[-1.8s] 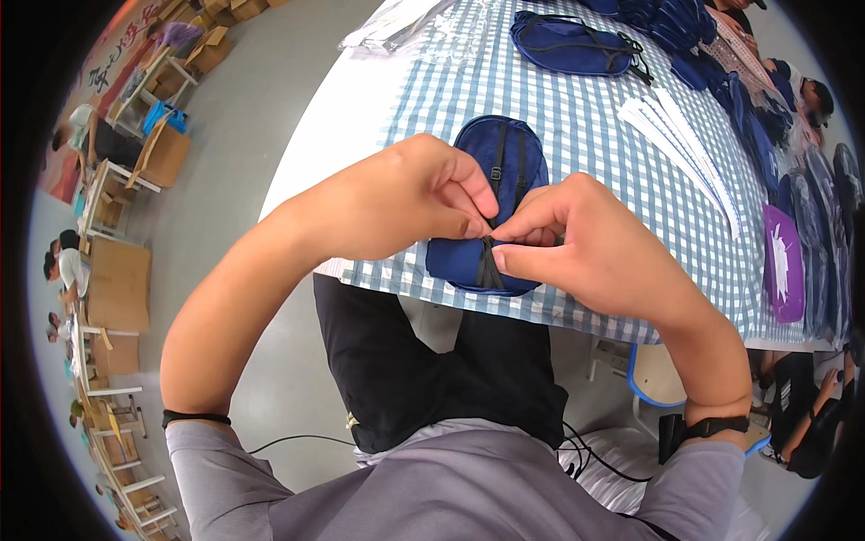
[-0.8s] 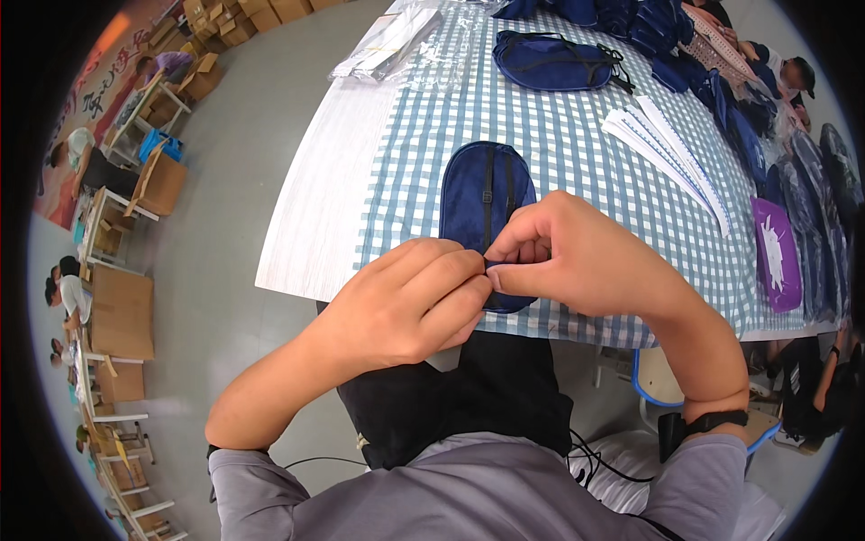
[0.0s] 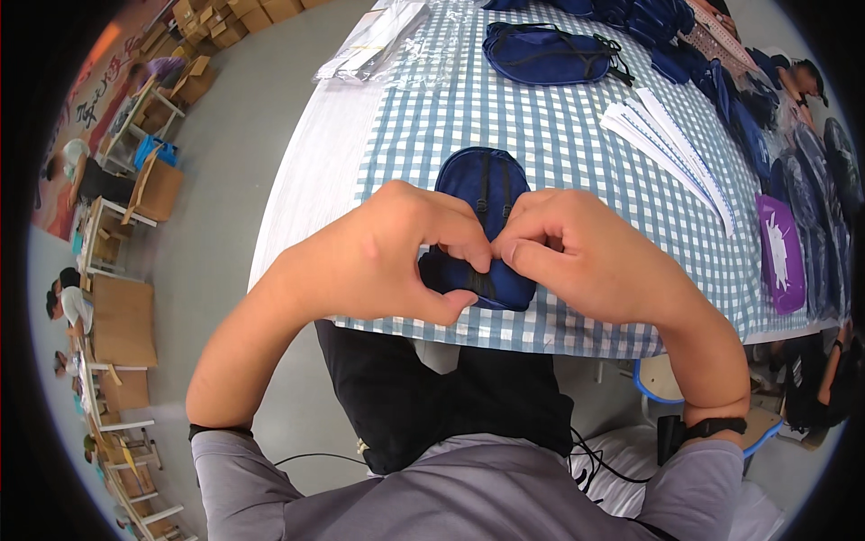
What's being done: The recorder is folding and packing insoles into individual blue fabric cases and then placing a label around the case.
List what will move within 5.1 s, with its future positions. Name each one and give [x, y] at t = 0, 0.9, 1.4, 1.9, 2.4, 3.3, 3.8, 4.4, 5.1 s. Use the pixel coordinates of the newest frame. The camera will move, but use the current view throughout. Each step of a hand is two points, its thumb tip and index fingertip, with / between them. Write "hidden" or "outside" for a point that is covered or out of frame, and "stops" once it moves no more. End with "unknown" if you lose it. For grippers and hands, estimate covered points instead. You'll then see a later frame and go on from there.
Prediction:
left hand: [451, 305]/[471, 267] [439, 286]/[459, 263] [440, 269]/[466, 235] [450, 243]/[465, 223] [456, 230]/[466, 217] [438, 250]/[467, 223] [443, 234]/[469, 214] [452, 224]/[473, 208] [447, 245]/[475, 210]
right hand: [514, 257]/[504, 265] [505, 289]/[496, 274] [497, 272]/[498, 258] [502, 239]/[510, 226] [500, 223]/[503, 216] [502, 221]/[504, 225] [503, 225]/[514, 227] [499, 206]/[503, 212] [496, 231]/[502, 204]

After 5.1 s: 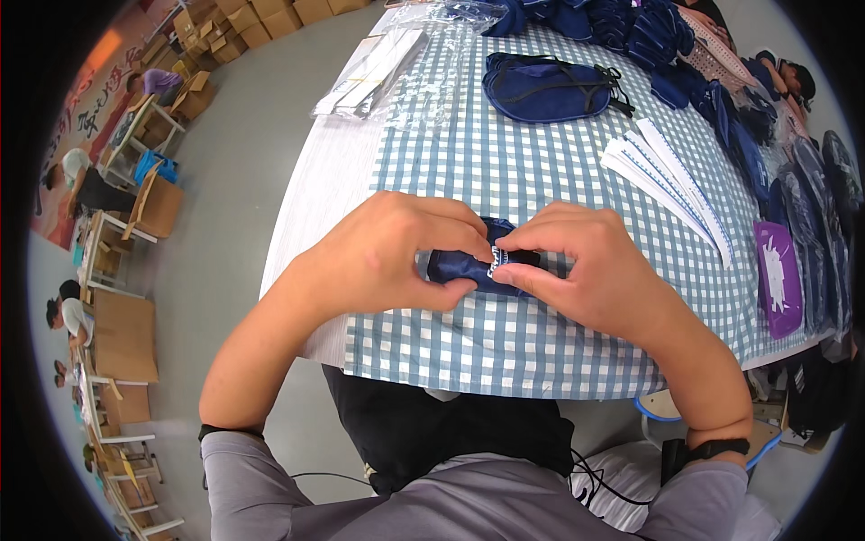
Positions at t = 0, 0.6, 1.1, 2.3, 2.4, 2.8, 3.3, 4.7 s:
navy eye mask with black straps: [484, 262] [489, 256] [492, 253] [486, 244] [487, 241] [498, 215] [497, 209] [531, 248]
left hand: [449, 292]/[476, 259] [460, 266]/[477, 240] [467, 256]/[478, 237] [461, 259]/[487, 233] [463, 257]/[487, 227] [468, 224]/[486, 200] [457, 217]/[493, 193] [477, 266]/[525, 236]
right hand: [497, 280]/[502, 251] [506, 251]/[502, 240] [512, 238]/[519, 246] [512, 267]/[513, 246] [513, 263]/[514, 241] [518, 227]/[516, 197] [518, 220]/[513, 190] [542, 234]/[522, 219]

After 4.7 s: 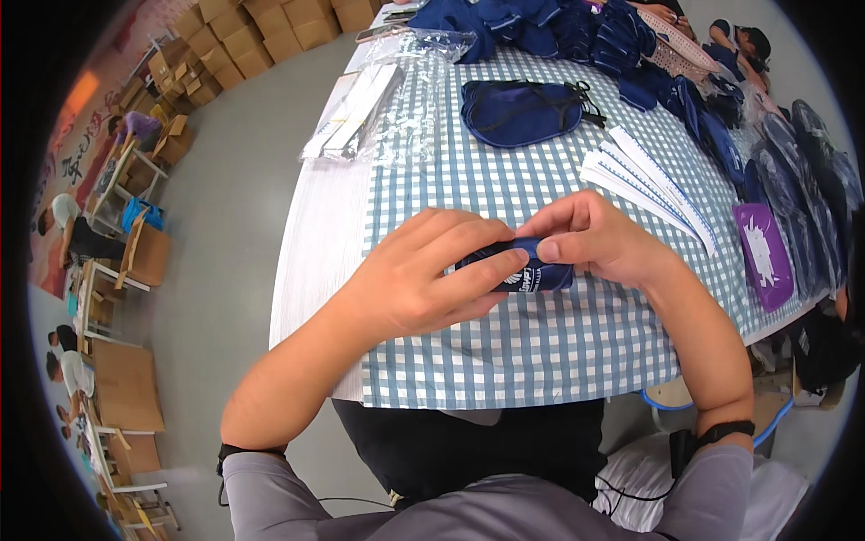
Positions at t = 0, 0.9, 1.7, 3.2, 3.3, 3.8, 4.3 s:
navy eye mask with black straps: [524, 268] [495, 261] [479, 202] [475, 225] [475, 225] [473, 225] [430, 266]
navy sock with grip dots: hidden hidden hidden [483, 301] [485, 301] [483, 308] [563, 314]
left hand: [475, 290]/[518, 258] [481, 281]/[484, 249] [466, 237]/[468, 176] [438, 211]/[455, 168] [438, 211]/[457, 166] [443, 205]/[453, 141] [402, 229]/[401, 148]
right hand: [533, 253]/[512, 240] [506, 275]/[496, 248] [492, 243]/[481, 187] [499, 269]/[475, 223] [499, 270]/[473, 228] [492, 282]/[482, 260] [619, 240]/[579, 111]

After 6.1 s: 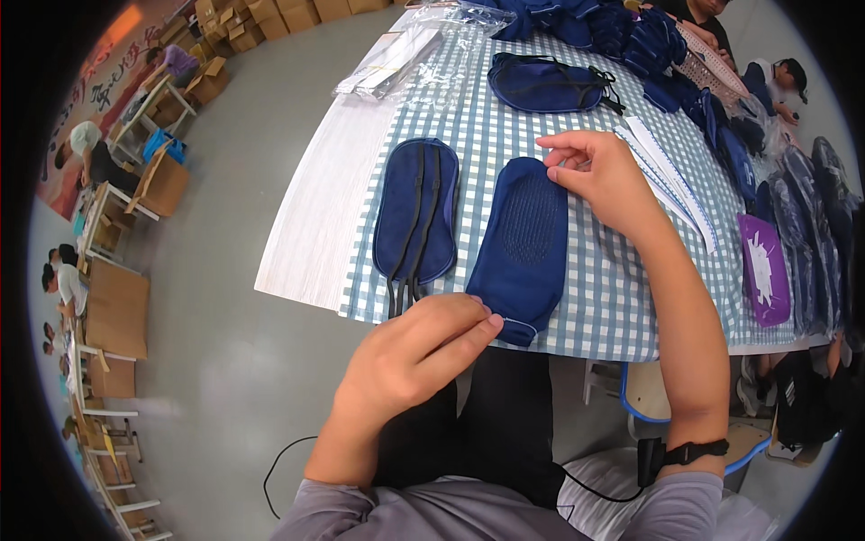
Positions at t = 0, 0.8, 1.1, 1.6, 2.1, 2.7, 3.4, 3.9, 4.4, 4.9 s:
left hand: [475, 342]/[488, 322] [477, 357]/[489, 342] [476, 357]/[488, 345] [483, 362]/[486, 345] [475, 358]/[477, 352] [476, 360]/[488, 345] [484, 360]/[491, 345] [478, 359]/[486, 345] [476, 361]/[486, 348] [478, 359]/[488, 339]
right hand: [550, 173]/[537, 145] [546, 173]/[532, 152] [548, 173]/[536, 151] [554, 143]/[542, 114] [544, 171]/[532, 142] [539, 172]/[533, 145] [531, 163]/[523, 139] [502, 208]/[501, 183] [510, 188]/[504, 155] [546, 152]/[529, 146]

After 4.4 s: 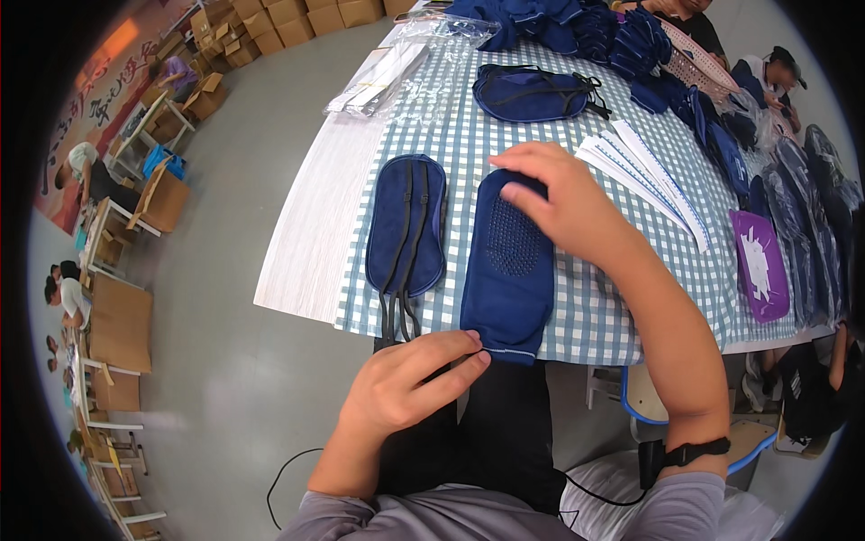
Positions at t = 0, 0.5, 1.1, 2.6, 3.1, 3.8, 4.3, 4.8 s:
navy sock with grip dots: [510, 266] [508, 264] [503, 262] [511, 259] [514, 257] [519, 247] [526, 239] [525, 249]
left hand: [468, 369]/[477, 355] [470, 366]/[478, 347] [464, 362]/[480, 342] [473, 352]/[481, 339] [470, 333]/[480, 327] [474, 300]/[487, 292] [471, 292]/[486, 287] [467, 289]/[484, 286]
right hand: [498, 197]/[491, 166] [532, 160]/[515, 155] [530, 371]/[522, 365] [535, 357]/[532, 346] [530, 350]/[535, 337] [532, 325]/[528, 313] [530, 305]/[526, 297] [530, 331]/[527, 320]

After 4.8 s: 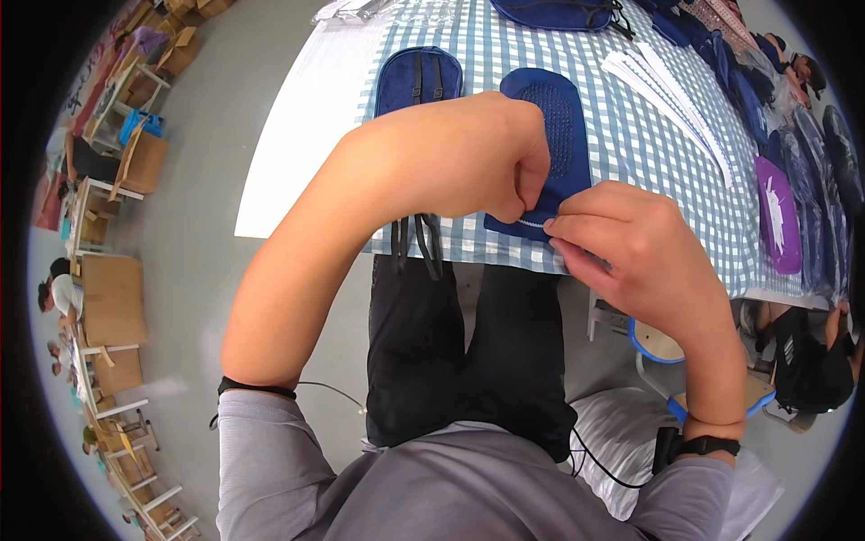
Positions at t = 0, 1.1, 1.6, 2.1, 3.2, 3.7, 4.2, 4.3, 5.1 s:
navy sock with grip dots: [557, 157] [548, 153] [550, 143] [543, 143] [549, 129] [545, 125] [548, 127] [550, 126] [550, 118]
left hand: [489, 201]/[507, 198] [502, 223]/[519, 215] [506, 208]/[525, 198] [501, 224]/[524, 212] [508, 196]/[520, 185] [507, 188]/[525, 179] [510, 197]/[532, 182] [511, 194]/[532, 178] [508, 159]/[521, 153]
right hand: [563, 250]/[559, 236] [560, 237]/[558, 220] [561, 209]/[558, 201] [557, 205]/[555, 200] [567, 197]/[563, 189] [564, 183]/[558, 179] [558, 212]/[566, 200] [557, 209]/[563, 195] [561, 164]/[557, 158]

